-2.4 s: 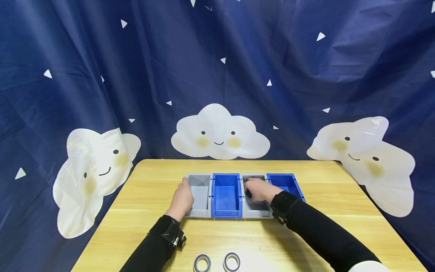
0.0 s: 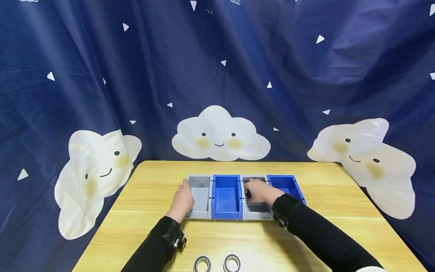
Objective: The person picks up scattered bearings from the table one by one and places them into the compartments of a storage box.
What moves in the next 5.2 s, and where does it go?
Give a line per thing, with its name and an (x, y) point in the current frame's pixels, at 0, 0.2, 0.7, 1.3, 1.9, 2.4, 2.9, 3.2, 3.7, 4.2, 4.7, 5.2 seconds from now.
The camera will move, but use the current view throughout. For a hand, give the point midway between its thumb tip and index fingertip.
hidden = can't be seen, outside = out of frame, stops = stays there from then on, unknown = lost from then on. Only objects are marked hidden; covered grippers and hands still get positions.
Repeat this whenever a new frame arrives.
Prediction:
left hand: (186, 188) (186, 188) (186, 188) (186, 188) (186, 188) (186, 188) (186, 188) (186, 187) (186, 187) (189, 183) (210, 195) (234, 234)
right hand: (249, 199) (249, 200) (248, 198) (257, 189) (280, 183) (291, 180) (292, 184) stops

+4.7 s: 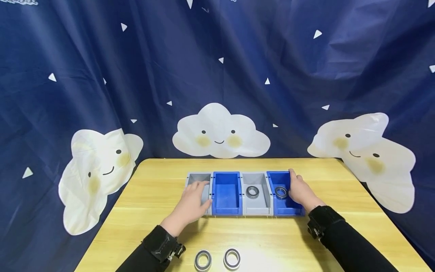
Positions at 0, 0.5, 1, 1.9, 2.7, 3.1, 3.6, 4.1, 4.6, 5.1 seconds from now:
metal ring bearing: (232, 259) (232, 259) (232, 257) (234, 261) (234, 261) (234, 262) (234, 262) (233, 249) (230, 231) (229, 211)
left hand: (210, 191) (234, 229) (240, 258) (239, 270) (237, 271) (238, 270) outside (236, 257) (235, 237) (233, 216)

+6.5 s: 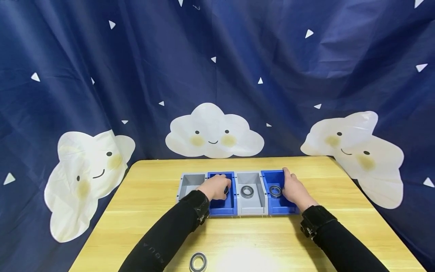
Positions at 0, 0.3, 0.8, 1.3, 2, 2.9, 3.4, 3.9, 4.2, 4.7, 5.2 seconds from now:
left hand: (227, 194) (227, 196) (227, 197) (227, 196) (228, 194) (228, 194) (227, 189) (226, 194) (224, 202) (223, 215) (212, 236)

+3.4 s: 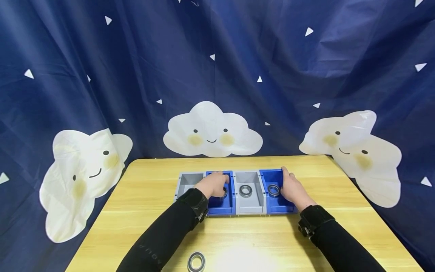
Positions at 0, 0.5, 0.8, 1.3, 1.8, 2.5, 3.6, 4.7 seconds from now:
metal ring bearing: (196, 262) (196, 262) (196, 262) (196, 262) (196, 262) (199, 261) (199, 262) (195, 232)
left hand: (226, 188) (224, 193) (223, 201) (222, 215) (211, 236) (206, 264) (203, 268) (199, 235)

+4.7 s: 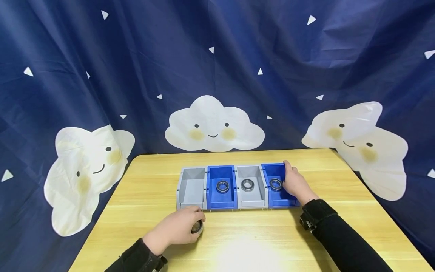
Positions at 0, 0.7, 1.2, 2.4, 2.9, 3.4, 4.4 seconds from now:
metal ring bearing: (197, 227) (194, 201) (195, 191) (200, 184) (201, 185) (201, 187) hidden
left hand: (200, 229) (197, 205) (198, 192) (201, 188) stops

